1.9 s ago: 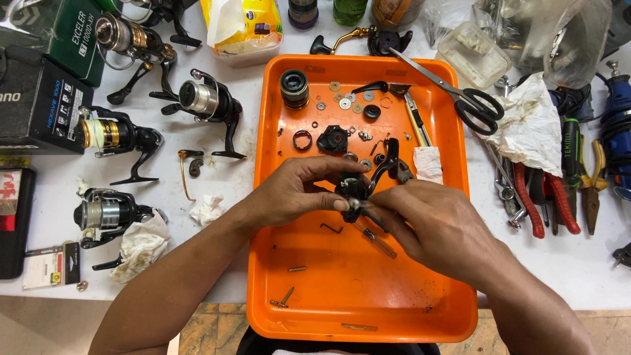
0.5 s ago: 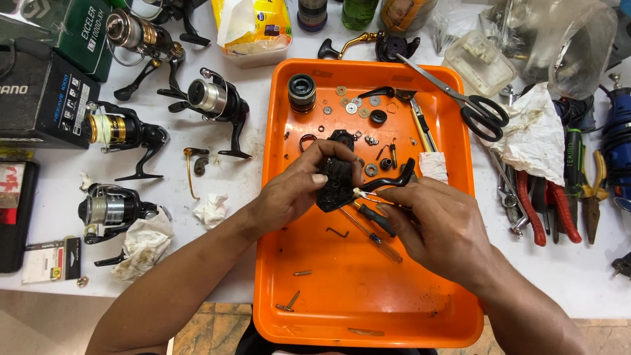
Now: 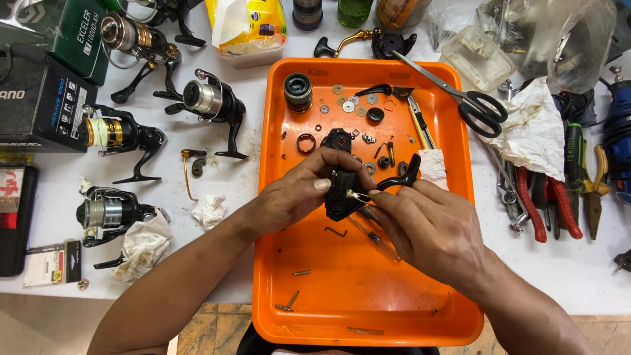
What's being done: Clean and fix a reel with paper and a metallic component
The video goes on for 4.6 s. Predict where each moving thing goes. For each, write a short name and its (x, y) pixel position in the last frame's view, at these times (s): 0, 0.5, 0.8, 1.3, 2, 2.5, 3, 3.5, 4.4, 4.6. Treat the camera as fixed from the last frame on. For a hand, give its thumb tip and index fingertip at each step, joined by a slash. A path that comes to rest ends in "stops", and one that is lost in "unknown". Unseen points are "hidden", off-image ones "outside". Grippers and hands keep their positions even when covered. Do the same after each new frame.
black fishing reel body: (345, 193) (348, 196) (352, 197) (359, 199) (355, 195) (358, 194) (359, 195) (359, 191) (356, 185) (355, 183)
metal tweezers: (367, 199) (362, 199) (363, 202) (376, 206) (378, 228) (379, 209) (378, 211) (377, 209) (379, 204) (392, 197)
small wad of white paper: (350, 193) (349, 193) (351, 200) (354, 210) (359, 226) (361, 204) (355, 207) (355, 204) (368, 189) (370, 186)
left hand: (324, 184)/(359, 163) (329, 186)/(361, 164) (336, 194)/(365, 172) (351, 205)/(378, 170) (339, 187)/(361, 158) (338, 195)/(362, 156) (341, 200)/(359, 153) (343, 199)/(359, 153) (350, 202)/(363, 160) (347, 194)/(357, 142)
right hand: (376, 205)/(372, 200) (387, 214)/(370, 200) (385, 210)/(368, 196) (383, 207)/(378, 203) (388, 233)/(384, 224) (386, 217)/(387, 206) (379, 218)/(378, 212) (374, 215)/(378, 206) (376, 212)/(379, 200) (388, 204)/(388, 191)

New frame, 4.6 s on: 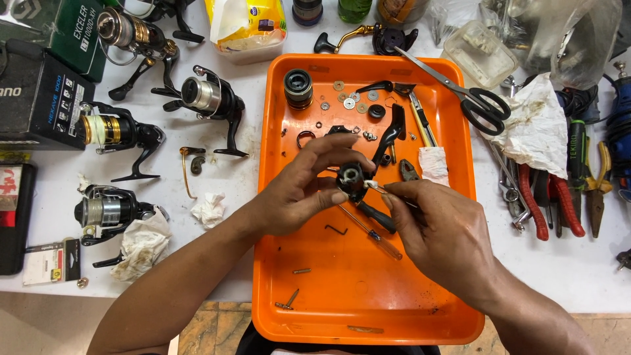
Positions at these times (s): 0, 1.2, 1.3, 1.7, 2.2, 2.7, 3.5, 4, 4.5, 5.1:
black fishing reel body: (354, 180) (353, 185) (355, 186) (355, 188) (352, 187) (354, 193) (337, 194) (332, 195) (339, 194) (323, 182)
metal tweezers: (391, 194) (389, 199) (384, 199) (382, 200) (398, 190) (384, 201) (390, 200) (373, 206) (374, 206) (380, 196)
small wad of white paper: (370, 183) (363, 188) (359, 188) (358, 188) (375, 180) (363, 192) (367, 193) (355, 202) (355, 195) (355, 187)
left hand: (346, 192)/(356, 138) (332, 173)/(349, 130) (335, 173)/(350, 133) (339, 181)/(356, 137) (329, 170)/(351, 135) (335, 183)/(352, 134) (332, 184)/(353, 175) (360, 207)/(365, 197) (362, 203)/(359, 196) (350, 183)/(349, 180)
right hand: (387, 201)/(388, 189) (389, 204)/(387, 193) (381, 206)/(384, 193) (379, 204)/(380, 194) (394, 197)/(397, 181) (384, 209)/(386, 193) (390, 202)/(387, 193) (376, 217)/(379, 207) (373, 213)/(380, 202) (381, 206)/(382, 191)

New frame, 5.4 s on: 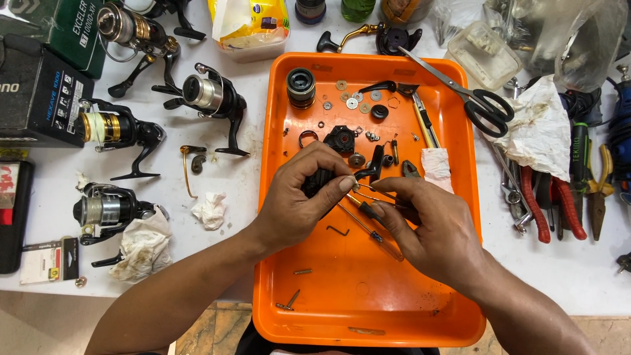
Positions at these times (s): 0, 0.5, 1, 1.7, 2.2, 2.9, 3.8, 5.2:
black fishing reel body: (323, 180) (324, 181) (323, 182) (344, 206) (347, 199) (345, 209) (344, 216) (339, 191)
metal tweezers: (381, 194) (378, 193) (381, 193) (375, 211) (374, 211) (378, 224) (359, 214) (404, 177)
small wad of white paper: (355, 184) (354, 183) (357, 183) (349, 207) (349, 206) (349, 223) hidden (383, 174)
left hand: (352, 180)/(349, 178) (352, 179)/(350, 179) (354, 174)/(355, 172) (325, 193)/(362, 155) (334, 207)/(358, 151) (335, 190)/(358, 144) (346, 195)/(359, 138) (326, 168)/(328, 109)
right hand: (377, 208)/(378, 185) (372, 207)/(374, 186) (381, 198)/(374, 184) (374, 214)/(362, 213) (377, 214)/(368, 216) (378, 224)/(367, 229) (365, 217)/(366, 210) (406, 181)/(402, 175)

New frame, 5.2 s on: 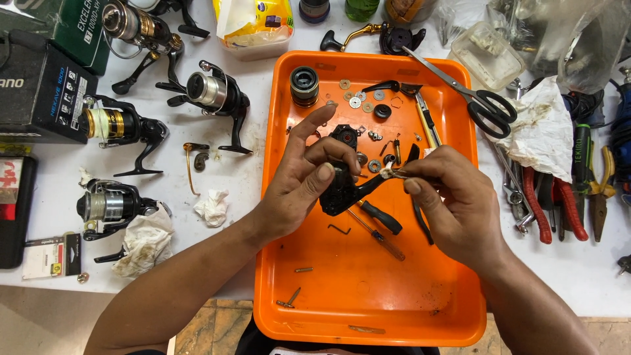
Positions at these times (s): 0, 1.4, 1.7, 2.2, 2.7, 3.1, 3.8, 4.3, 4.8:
black fishing reel body: (341, 190) (355, 196) (351, 190) (349, 191) (353, 188) (363, 187) (358, 186) (354, 183) (354, 182)
metal tweezers: (406, 177) (371, 195) (373, 202) (385, 199) (389, 188) (397, 187) (398, 179) (381, 199) (392, 195)
small wad of white paper: (385, 174) hidden (357, 196) (362, 196) (371, 185) (380, 183) (379, 175) (359, 193) (366, 190)
left hand: (329, 167)/(331, 108) (354, 183)/(343, 119) (347, 173)/(334, 112) (339, 172)/(332, 110) (335, 173)/(332, 113) (342, 182)/(365, 146) (338, 182)/(363, 172) (346, 193)/(363, 171) (333, 171)/(354, 154)
right hand: (409, 181)/(404, 175) (376, 202)/(377, 188) (376, 207)/(383, 196) (386, 203)/(386, 197) (394, 195)/(385, 189) (405, 193)/(394, 182) (403, 185)/(396, 173) (382, 202)/(378, 192) (388, 200)/(386, 191)

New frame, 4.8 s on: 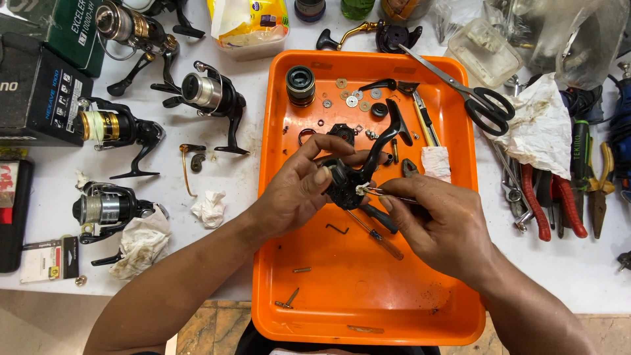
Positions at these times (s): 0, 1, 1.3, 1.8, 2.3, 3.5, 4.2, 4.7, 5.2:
metal tweezers: (388, 194) (374, 198) (373, 196) (377, 198) (390, 201) (377, 205) (365, 208) (369, 211) (375, 200)
small wad of white paper: (362, 189) (359, 190) (358, 190) (363, 194) (368, 199) (358, 199) (350, 206) (353, 208) (360, 196)
left hand: (328, 171)/(350, 153) (352, 212)/(363, 153) (345, 197)/(358, 144) (355, 209)/(364, 147) (315, 165)/(349, 127) (337, 207)/(356, 138) (346, 207)/(364, 141) (331, 186)/(354, 134) (328, 180)/(356, 132)
right hand: (385, 199)/(383, 190) (376, 203)/(375, 197) (382, 201)/(379, 195) (384, 204)/(376, 196) (399, 202)/(385, 198) (380, 208)/(378, 201) (375, 212)/(366, 206) (376, 215)/(367, 207) (382, 209)/(384, 200)

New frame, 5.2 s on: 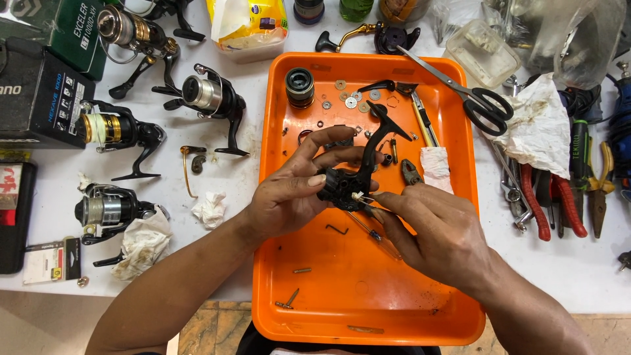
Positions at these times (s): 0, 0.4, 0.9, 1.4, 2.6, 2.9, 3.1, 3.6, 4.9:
black fishing reel body: (348, 184) (352, 186) (355, 186) (356, 185) (341, 176) (327, 168) (316, 161) (319, 174) (185, 109)
metal tweezers: (372, 200) (369, 205) (363, 205) (369, 206) (392, 193) (398, 183) (414, 160) (404, 163) (291, 151)
small wad of white paper: (357, 196) (351, 198) hidden hidden (371, 192) (378, 180) (396, 155) (387, 161) hidden
left hand: (324, 180)/(352, 133) (333, 189)/(354, 137) (342, 197)/(356, 138) (347, 198)/(357, 137) (320, 171)/(345, 127) (298, 153)/(328, 117) (278, 144)/(313, 110) (287, 138)/(327, 126) (76, 92)/(148, 46)
right hand: (379, 209)/(381, 200) (371, 215)/(370, 202) (370, 215)/(368, 206) (370, 214)/(371, 204) (398, 194)/(389, 192) (403, 186)/(394, 183) (421, 163)/(416, 162) (410, 167)/(407, 167) (292, 152)/(300, 150)

